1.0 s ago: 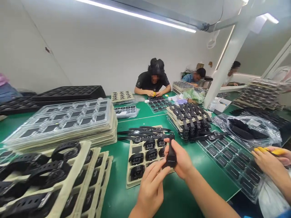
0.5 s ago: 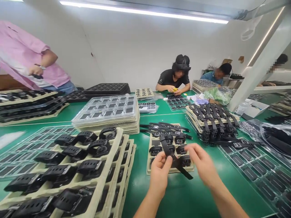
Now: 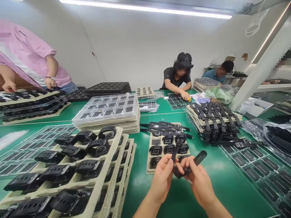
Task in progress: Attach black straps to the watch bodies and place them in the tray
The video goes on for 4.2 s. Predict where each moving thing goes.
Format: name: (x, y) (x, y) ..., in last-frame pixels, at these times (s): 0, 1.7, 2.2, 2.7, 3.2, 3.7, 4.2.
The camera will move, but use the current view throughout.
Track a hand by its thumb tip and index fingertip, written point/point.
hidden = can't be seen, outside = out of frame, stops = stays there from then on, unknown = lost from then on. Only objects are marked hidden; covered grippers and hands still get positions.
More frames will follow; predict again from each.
black smartwatch with strap: (180, 169) (182, 161) (174, 168) (174, 167) (175, 166) (175, 168) (177, 179)
left hand: (173, 160)/(178, 164) (178, 164)/(179, 157) (165, 153)/(169, 150) (168, 158)/(172, 153) (175, 162)/(177, 153) (176, 161)/(177, 152) (178, 158)/(180, 170)
right hand: (189, 157)/(184, 165) (183, 146)/(189, 159) unknown

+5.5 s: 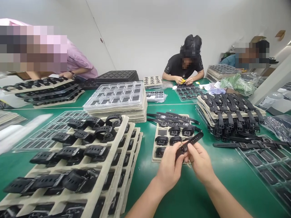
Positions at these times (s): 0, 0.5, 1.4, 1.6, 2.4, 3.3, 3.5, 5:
black smartwatch with strap: (184, 151) (186, 151) (184, 152) (182, 157) (187, 151) (185, 153) (185, 153) (184, 157)
left hand: (181, 156)/(182, 144) (181, 158)/(186, 152) (181, 157)/(186, 153) (179, 149)/(182, 150) (183, 158)/(186, 152) (182, 160)/(185, 154) (182, 160)/(185, 154) (177, 158)/(174, 155)
right hand: (188, 143)/(182, 146) (188, 143)/(183, 145) (188, 144)/(183, 152) (186, 143)/(183, 150) (192, 141)/(185, 145) (189, 143)/(183, 147) (188, 143)/(182, 147) (193, 147)/(186, 149)

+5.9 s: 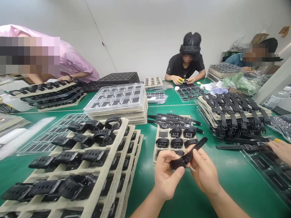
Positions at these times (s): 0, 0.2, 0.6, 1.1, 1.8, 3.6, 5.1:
black smartwatch with strap: (183, 161) (184, 161) (186, 157) (179, 161) (182, 160) (187, 155) (184, 153)
left hand: (183, 168)/(178, 160) (183, 168)/(182, 161) (182, 166)/(188, 161) (179, 160)/(184, 154) (175, 157)/(179, 150) (185, 160)/(181, 151) (181, 151)/(175, 144)
right hand: (194, 149)/(187, 153) (195, 150)/(188, 153) (194, 151)/(186, 152) (185, 157)/(176, 149) (176, 167)/(173, 161) (193, 156)/(183, 147) (186, 150)/(183, 146)

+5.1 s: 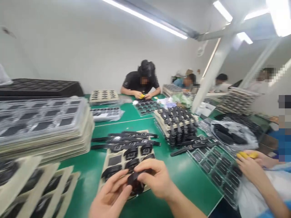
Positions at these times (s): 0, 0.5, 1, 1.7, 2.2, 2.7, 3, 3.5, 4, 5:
black smartwatch with strap: (136, 182) (139, 180) (138, 182) (138, 191) (140, 186) (137, 188) (137, 190) (140, 185) (142, 187) (109, 162)
right hand: (136, 178)/(133, 174) (136, 175)/(134, 173) (136, 175)/(132, 172) (134, 186)/(132, 176) (143, 168)/(135, 167) (139, 177)/(136, 178) (137, 180)/(132, 181) (132, 176)/(129, 172) (128, 186)/(132, 176) (106, 160)/(107, 158)

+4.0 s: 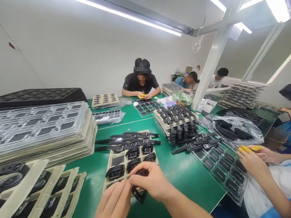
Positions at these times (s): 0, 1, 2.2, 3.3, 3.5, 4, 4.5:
black smartwatch with strap: (139, 187) (109, 164) (116, 162) stops
black smartwatch with strap: (118, 148) hidden (148, 171) (140, 187) (144, 185) (143, 183) (140, 192)
left hand: (126, 188)/(133, 187) (142, 205)/(147, 204) (117, 186)/(127, 170) (143, 187)/(142, 178) (144, 187)/(145, 179) (135, 180)/(140, 173) (134, 184)/(141, 174)
right hand: (123, 186)/(129, 177) (105, 162)/(106, 161) (149, 149)/(149, 154) (141, 172)/(148, 185) (142, 172)/(150, 186) (150, 173)/(146, 176) (142, 173)/(145, 189)

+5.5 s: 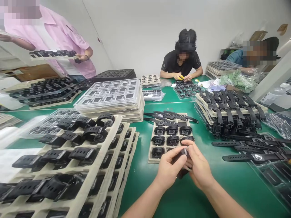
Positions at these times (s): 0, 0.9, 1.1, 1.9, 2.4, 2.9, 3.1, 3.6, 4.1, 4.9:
black smartwatch with strap: (184, 163) (185, 177) (187, 173) (186, 160) (187, 153) (187, 153) (184, 155) (174, 154) (180, 155) (184, 157)
left hand: (186, 156)/(188, 148) (189, 161)/(190, 170) (193, 161)/(196, 173) (190, 160)/(192, 162) (183, 160)/(189, 150) (181, 160)/(190, 153) (181, 156)/(187, 158) (170, 144)/(167, 142) (185, 162)/(178, 143) (184, 156)/(185, 150)
right hand: (189, 144)/(181, 145) (187, 153)/(189, 159) (194, 140)/(193, 148) (192, 144)/(190, 144) (191, 142)/(188, 148) (191, 144)/(188, 151) (187, 148)/(184, 154) (179, 160)/(178, 145) (184, 152)/(181, 151) unknown

